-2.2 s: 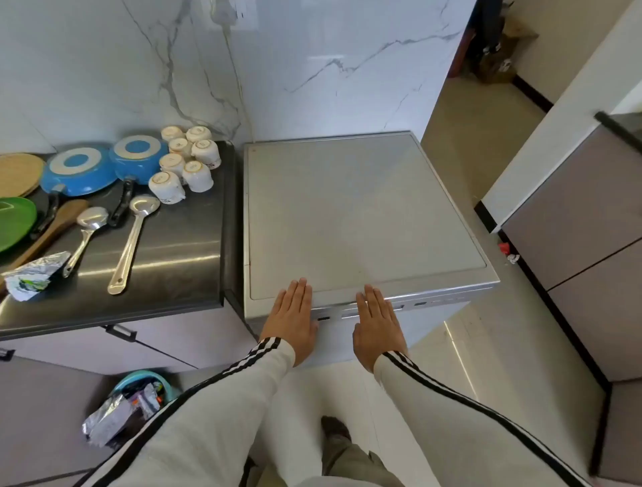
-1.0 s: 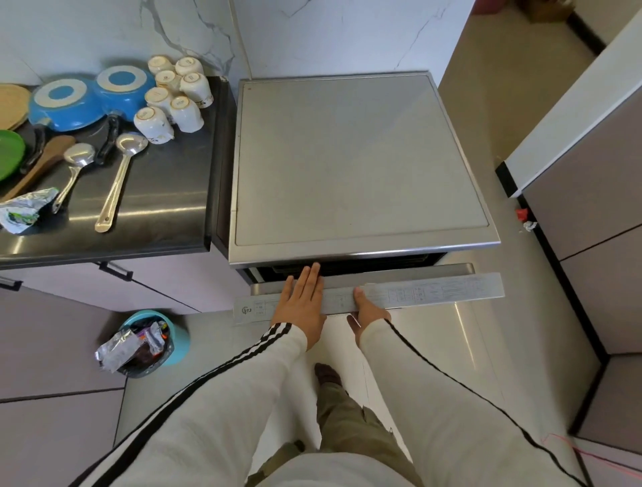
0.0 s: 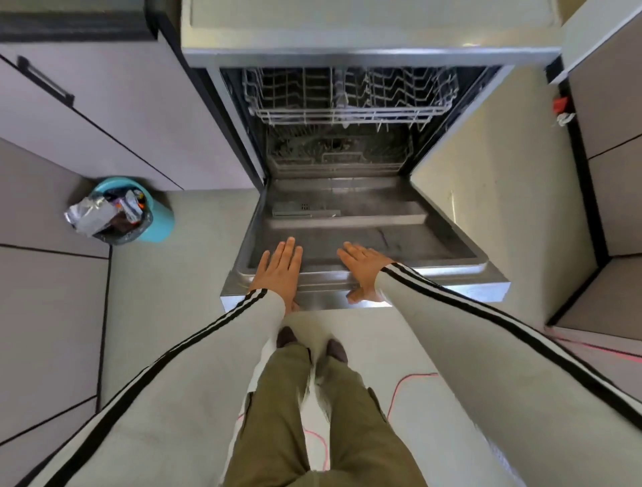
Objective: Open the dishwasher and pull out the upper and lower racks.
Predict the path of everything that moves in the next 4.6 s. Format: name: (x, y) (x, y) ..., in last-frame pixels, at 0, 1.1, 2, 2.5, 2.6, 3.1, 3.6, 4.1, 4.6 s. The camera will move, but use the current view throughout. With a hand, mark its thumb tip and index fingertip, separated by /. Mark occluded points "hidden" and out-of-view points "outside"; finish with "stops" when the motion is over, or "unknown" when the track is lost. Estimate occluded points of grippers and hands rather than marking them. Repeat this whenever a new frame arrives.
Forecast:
stainless steel dishwasher door: (356, 241) (342, 256) (338, 262) stops
grey wire upper dishwasher rack: (349, 95) (349, 95) (349, 95) (349, 95) (349, 95) (348, 101) (350, 114) (355, 150) (358, 193)
left hand: (296, 303)/(295, 244) (313, 356)/(306, 325) (308, 339)/(295, 312) (305, 262)/(291, 224) (311, 233)/(298, 194) (323, 142)/(315, 100) (325, 178)/(317, 137) (330, 262)/(319, 224) (332, 329)/(320, 289)
right hand: (347, 298)/(340, 245) (325, 352)/(330, 324) (324, 341)/(332, 315) (328, 255)/(340, 220) (334, 220)/(345, 187) (347, 136)/(353, 98) (341, 167)/(352, 131) (341, 257)/(359, 217) (343, 323)/(362, 280)

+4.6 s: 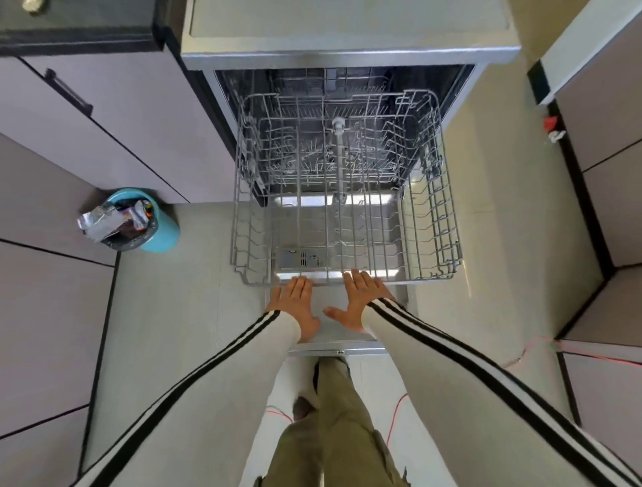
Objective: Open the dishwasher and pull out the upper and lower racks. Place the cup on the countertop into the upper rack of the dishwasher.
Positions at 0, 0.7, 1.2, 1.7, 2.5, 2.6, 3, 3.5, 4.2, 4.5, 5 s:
white ceramic cup: hidden hidden hidden outside outside outside outside outside outside (158, 62) (246, 194)
white ceramic cup: hidden hidden hidden outside outside outside outside outside outside (162, 87) (241, 241)
left hand: (316, 314)/(306, 276) (291, 340)/(273, 299) (139, 371)/(109, 333) (40, 231)/(19, 202) outside outside outside outside outside (141, 85)/(169, 33) (228, 204)/(259, 181)
right hand: (326, 307)/(348, 268) (318, 328)/(335, 289) (185, 357)/(190, 310) (78, 213)/(84, 176) outside outside outside outside outside (181, 123)/(223, 103) (234, 256)/(272, 243)

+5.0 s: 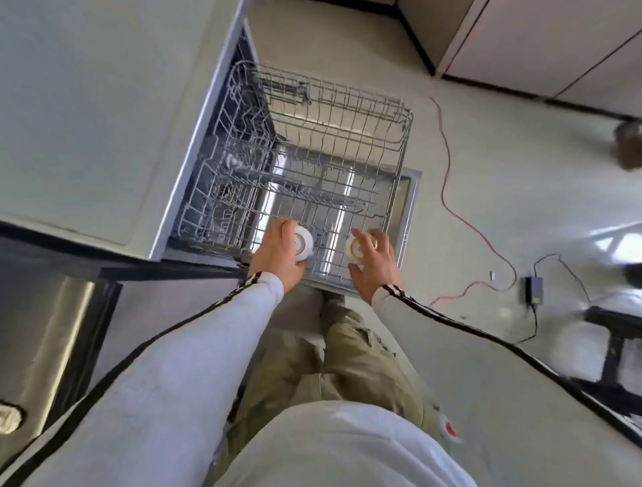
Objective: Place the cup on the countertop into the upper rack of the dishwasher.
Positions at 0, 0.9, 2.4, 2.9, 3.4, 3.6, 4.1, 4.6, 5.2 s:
white ceramic cup: (300, 243) (330, 262) (325, 257) stops
white ceramic cup: (357, 248) (352, 268) hidden (352, 265) stops
cream ceramic cup: outside outside outside outside outside outside outside outside (15, 160)
white ceramic cup: outside outside outside outside outside outside outside outside (54, 144)
left hand: (306, 261)/(294, 228) (321, 271)/(336, 243) (308, 248)/(309, 222) (125, 214)/(85, 184) outside outside outside outside (19, 184)/outside
right hand: (353, 268)/(354, 231) (353, 279)/(346, 250) (338, 251)/(334, 228) (141, 196)/(118, 160) outside outside outside outside (104, 174)/(31, 122)

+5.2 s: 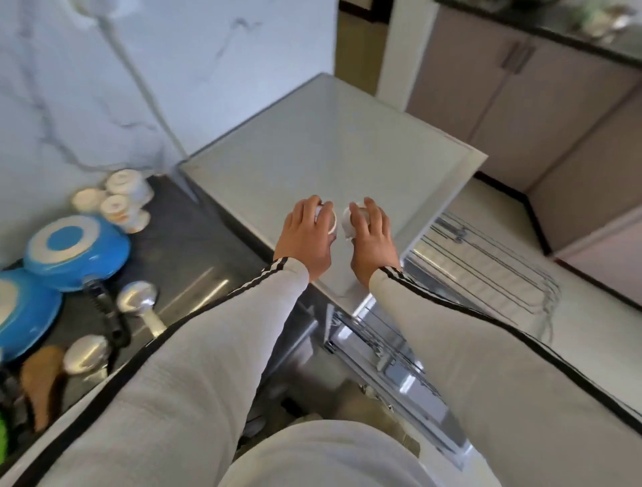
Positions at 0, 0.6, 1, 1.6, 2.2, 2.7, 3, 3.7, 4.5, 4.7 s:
cream ceramic cup: (325, 220) (449, 308) (412, 340) (398, 350) (404, 343) hidden hidden hidden hidden hidden
white ceramic cup: (354, 221) (490, 332) (425, 363) (411, 368) (415, 363) (410, 355) stops
small orange-patterned cup: (124, 213) (124, 213) (124, 213) (124, 213) (124, 213) (124, 213) (124, 213) (124, 213) (127, 210) (142, 221)
white ceramic cup: (129, 187) (129, 187) (129, 187) (129, 187) (129, 187) (129, 187) (129, 187) (129, 187) (141, 192) (173, 213)
left hand: (329, 236)/(327, 207) (447, 324)/(463, 303) (414, 339)/(421, 327) (397, 344)/(405, 334) (403, 341)/(413, 324) (394, 284)/(402, 262) (278, 244)/(277, 219) (129, 227)/(106, 206) (139, 218)/(109, 198) (156, 231)/(127, 206)
right hand: (365, 249)/(355, 206) (496, 350)/(505, 314) (431, 367)/(441, 341) (425, 359)/(423, 341) (432, 350)/(431, 335) (412, 281)/(415, 264) (308, 238)/(306, 221) (155, 205)/(135, 182) (150, 203)/(127, 183) (176, 225)/(156, 194)

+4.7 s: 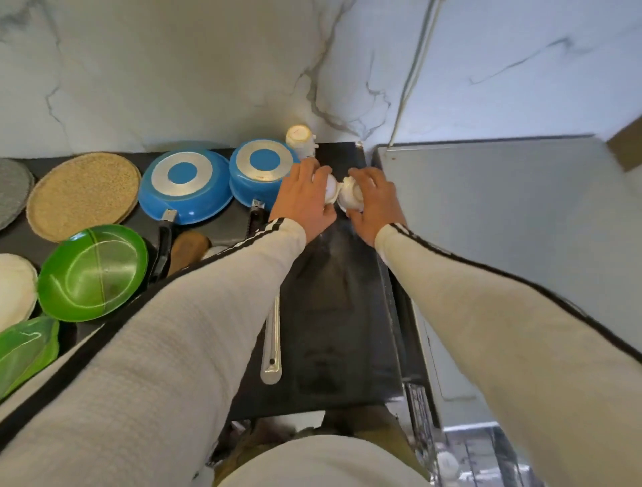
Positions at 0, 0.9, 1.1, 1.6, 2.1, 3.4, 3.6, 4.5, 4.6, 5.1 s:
small orange-patterned cup: (326, 189) outside (494, 481) (439, 428) stops
white ceramic cup: (351, 195) outside outside (488, 473) (474, 434) (433, 400) stops
left hand: (331, 207)/(326, 171) outside outside (451, 434)/(460, 423) (453, 446)/(451, 422) (444, 455)/(447, 424) outside/(482, 463) (305, 260)/(300, 228) (314, 254)/(306, 216) (334, 240)/(316, 204)
right hand: (347, 210)/(353, 172) outside outside outside/(512, 470) (477, 462)/(495, 425) (470, 461)/(461, 422) (489, 484)/(487, 462) (326, 238)/(326, 220) (316, 215)/(317, 192) (305, 157)/(288, 125)

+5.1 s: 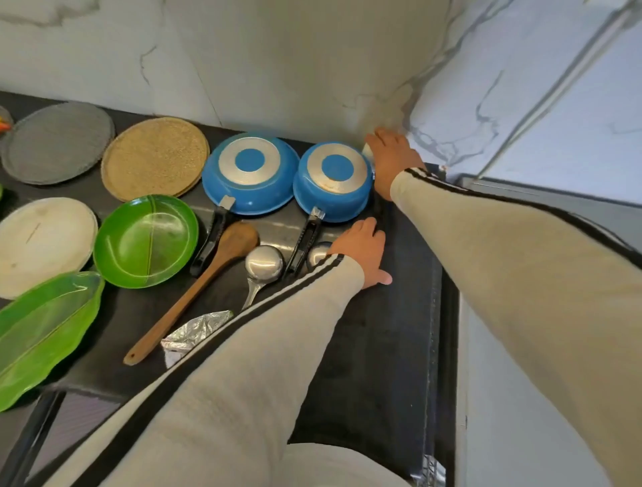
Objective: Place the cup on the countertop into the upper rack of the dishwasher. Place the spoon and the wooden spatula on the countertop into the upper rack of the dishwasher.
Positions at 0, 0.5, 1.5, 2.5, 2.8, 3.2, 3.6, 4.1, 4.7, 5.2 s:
cream ceramic cup: (373, 153) (388, 214) outside outside outside outside outside outside hidden hidden
left hand: (389, 274)/(378, 228) (384, 283)/(370, 248) outside outside outside outside outside outside (296, 414)/(304, 362) (249, 311)/(248, 288)
right hand: (381, 173)/(372, 134) (391, 227)/(387, 185) outside outside outside outside outside outside (314, 423)/(334, 387) (293, 317)/(318, 294)

